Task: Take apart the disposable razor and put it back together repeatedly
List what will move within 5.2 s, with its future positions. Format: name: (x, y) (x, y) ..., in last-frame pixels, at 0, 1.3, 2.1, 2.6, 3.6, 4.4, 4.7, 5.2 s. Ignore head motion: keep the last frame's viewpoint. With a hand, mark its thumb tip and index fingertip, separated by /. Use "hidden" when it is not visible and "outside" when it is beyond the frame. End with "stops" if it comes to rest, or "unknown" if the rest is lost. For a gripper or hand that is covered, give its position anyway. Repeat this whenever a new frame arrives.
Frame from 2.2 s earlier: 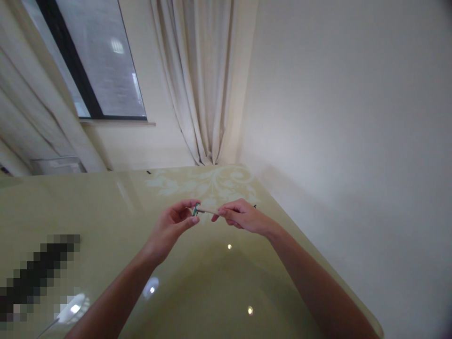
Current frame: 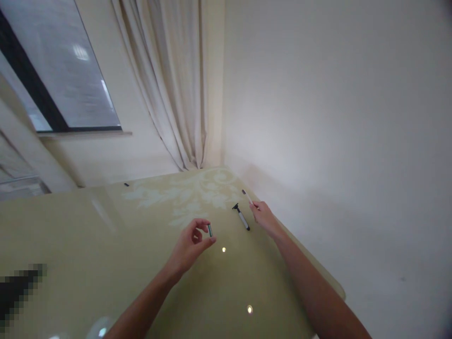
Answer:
white toothbrush with dark bristles: hidden (251, 212) (251, 212) (250, 213) (188, 239) stops
black and silver razor handle: (242, 218) (240, 214) (172, 238) (171, 238) (171, 238) (215, 240) (216, 240) (224, 224)
green and black razor cartridge: (210, 230) (199, 229) (151, 240) (151, 241) hidden (151, 244) stops
green and black razor cartridge: (235, 206) (234, 206) (166, 223) (167, 223) (167, 223) (207, 221) (207, 224) (221, 207)
left hand: (215, 236)/(210, 225) (199, 231)/(198, 224) (153, 245)/(154, 235) (153, 244)/(155, 236) (165, 243)/(160, 253) (203, 220)/(206, 219) (207, 229)/(208, 222) (219, 211)/(218, 205)

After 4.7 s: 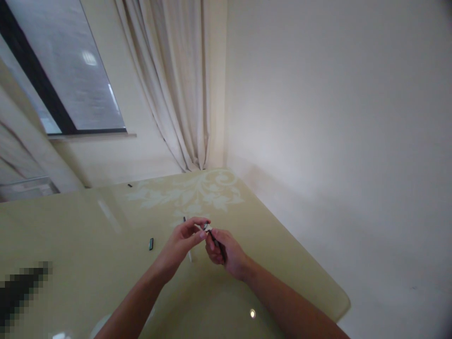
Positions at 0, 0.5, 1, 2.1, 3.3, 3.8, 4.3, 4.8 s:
black and silver razor handle: (216, 242) (225, 226) (251, 212) (221, 236) (221, 246) (219, 242) (216, 244) (215, 244)
green and black razor cartridge: (151, 244) (151, 244) (151, 244) (175, 233) (202, 246) (196, 234) (199, 237) (197, 239)
green and black razor cartridge: (206, 226) (220, 209) (234, 213) stops
left hand: (207, 231)/(209, 223) (219, 213)/(219, 206) (236, 216)/(234, 211) (180, 237)/(180, 231) (207, 245)/(208, 258) (201, 246)/(201, 230) (203, 250)/(203, 231) (201, 252)/(202, 234)
right hand: (212, 228)/(213, 248) (225, 213)/(223, 231) (258, 201)/(248, 215) (210, 231)/(213, 240) (206, 254)/(209, 253) (213, 241)/(206, 248) (209, 243)/(208, 255) (208, 244)/(206, 258)

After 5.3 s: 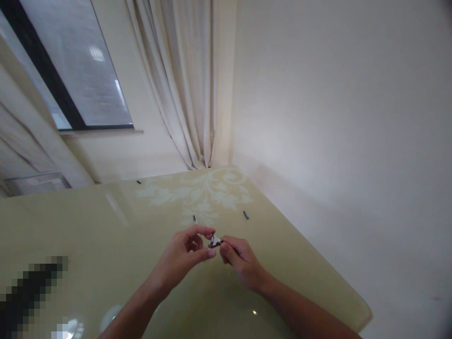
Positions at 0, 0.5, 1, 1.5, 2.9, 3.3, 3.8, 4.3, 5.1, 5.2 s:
white toothbrush with dark bristles: (196, 222) (196, 222) (196, 222) (196, 222) (224, 222) (257, 204) (248, 211) (233, 227) (229, 238) (229, 236)
black and silver razor handle: (227, 246) (229, 245) (228, 246) (228, 245) (256, 211) (258, 214) (260, 218) stops
green and black razor cartridge: (212, 240) (213, 240) (211, 238) (211, 240) hidden hidden (252, 205) stops
green and black razor cartridge: (246, 215) (246, 215) (246, 215) (246, 215) (246, 215) (246, 215) (233, 223) (223, 237) (222, 255) (223, 255)
left hand: (217, 251)/(214, 234) (216, 248)/(213, 232) (214, 247)/(214, 232) (213, 248)/(214, 232) (222, 235)/(219, 246) (242, 218)/(239, 214) (232, 227)/(228, 217) (225, 246)/(221, 230) (228, 264)/(230, 247) (229, 264)/(229, 244)
right hand: (221, 243)/(227, 262) (219, 243)/(218, 255) (217, 247)/(215, 251) (218, 246)/(216, 252) (246, 206)/(243, 214) (256, 200)/(252, 210) (241, 209)/(241, 216) (223, 235)/(226, 240) (221, 252)/(224, 254) (220, 249)/(224, 252)

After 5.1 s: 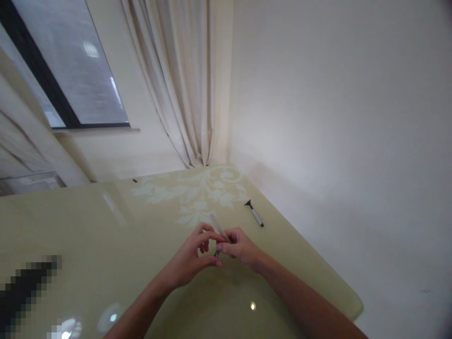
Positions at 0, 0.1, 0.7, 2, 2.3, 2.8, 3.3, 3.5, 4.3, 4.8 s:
green and black razor cartridge: (218, 251) (218, 251) (204, 231) (203, 229) stops
left hand: (224, 261)/(225, 244) (225, 260)/(225, 241) (211, 240)/(209, 224) (207, 238)/(208, 221) stops
right hand: (216, 248)/(220, 250) (216, 246)/(220, 249) (224, 225)/(214, 239) (220, 238)/(209, 228) (220, 237)/(209, 229) (220, 236)/(210, 227) (219, 239)/(208, 241) (221, 234)/(209, 234) (219, 235)/(208, 237) (218, 237)/(208, 241)

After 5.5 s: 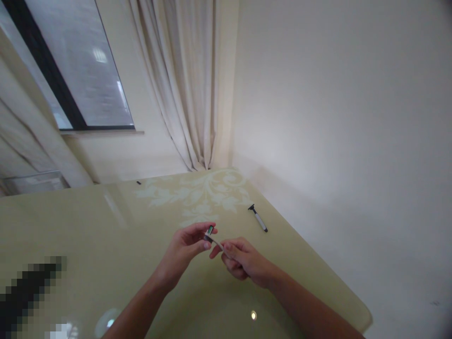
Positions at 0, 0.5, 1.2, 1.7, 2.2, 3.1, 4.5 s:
white toothbrush with dark bristles: (223, 248) (224, 237) (230, 239) (257, 216) (275, 211) stops
green and black razor cartridge: (209, 233) (209, 232) (210, 232) (217, 230) (237, 216) (243, 221) (248, 225)
left hand: (214, 242)/(213, 225) (215, 240)/(214, 223) (216, 241)/(215, 222) (224, 238)/(222, 223) (242, 220)/(238, 214) (240, 224)/(244, 218) (250, 227)/(243, 222)
right hand: (224, 241)/(210, 254) (223, 242)/(214, 244) (225, 241)/(217, 235) (248, 212)/(240, 207) (270, 211)/(264, 210) (253, 210)/(251, 212) (254, 221)/(256, 213)

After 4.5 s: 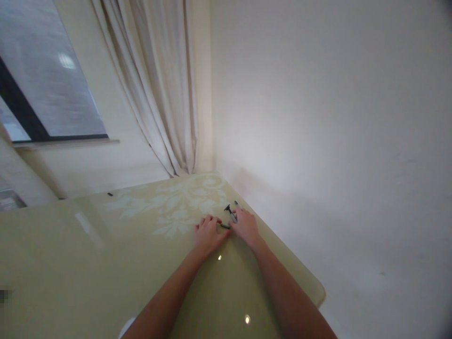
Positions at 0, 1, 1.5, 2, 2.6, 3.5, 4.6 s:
white toothbrush with dark bristles: (239, 207) (239, 207) (239, 207) (239, 207) (239, 207) (161, 239) (160, 246)
black and silver razor handle: (233, 216) (232, 217) (233, 217) (166, 238) (137, 248) stops
green and black razor cartridge: (227, 207) (226, 208) (226, 208) (160, 226) (135, 231) stops
green and black razor cartridge: (225, 226) (226, 224) (218, 226) (127, 260) (124, 259) (121, 262) hidden
left hand: (226, 228)/(220, 224) (229, 224)/(222, 224) (218, 231)/(216, 226) (124, 264)/(126, 256) (121, 263)/(126, 254) (119, 267)/(122, 258) (139, 257)/(139, 265)
right hand: (231, 221)/(233, 213) (234, 218)/(234, 218) (234, 219)/(233, 219) (169, 241)/(169, 237) (201, 223)/(202, 218) (163, 253)/(158, 248) (167, 238)/(166, 245)

